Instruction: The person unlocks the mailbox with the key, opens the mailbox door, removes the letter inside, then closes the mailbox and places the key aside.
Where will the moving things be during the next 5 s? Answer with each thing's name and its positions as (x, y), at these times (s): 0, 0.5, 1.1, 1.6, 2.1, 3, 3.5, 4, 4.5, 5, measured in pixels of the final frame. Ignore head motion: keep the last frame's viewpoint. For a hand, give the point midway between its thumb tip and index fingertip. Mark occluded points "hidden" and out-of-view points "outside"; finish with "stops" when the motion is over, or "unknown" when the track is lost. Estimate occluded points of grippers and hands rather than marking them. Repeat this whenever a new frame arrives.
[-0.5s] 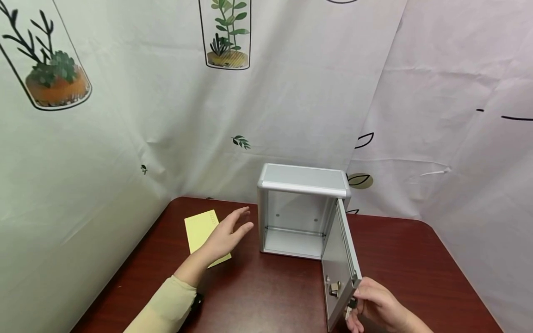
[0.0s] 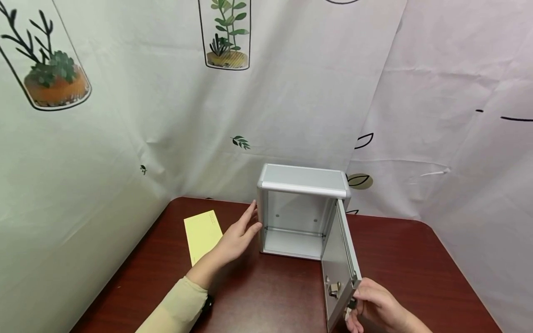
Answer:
silver mailbox door with red characters: (340, 262) (336, 262) (326, 260) (318, 256) (308, 249) (300, 237) (298, 232) (299, 228) stops
bunch of black-headed keys: (351, 305) (346, 305) (329, 300) (314, 294) (295, 282) (276, 260) (271, 248) (271, 240) stops
right hand: (352, 313) (347, 312) (329, 305) (312, 298) (292, 287) (271, 265) (266, 252) (264, 243) (264, 239) (263, 238)

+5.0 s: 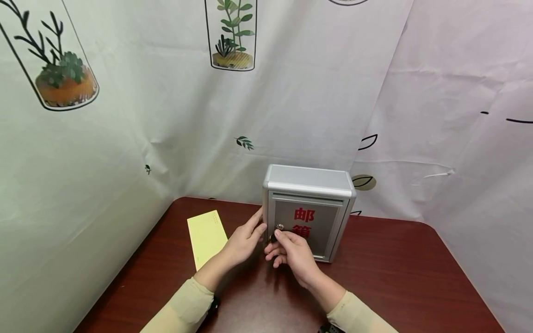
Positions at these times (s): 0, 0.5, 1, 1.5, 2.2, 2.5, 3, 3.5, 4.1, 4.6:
bunch of black-headed keys: (275, 236) (276, 236) (278, 233) (280, 232) (280, 233) (280, 233) (282, 234) (280, 241) (291, 265) (295, 281)
right hand: (268, 238) (268, 239) (269, 241) (274, 243) (275, 243) (275, 243) (276, 243) (271, 251) (284, 272) (293, 290)

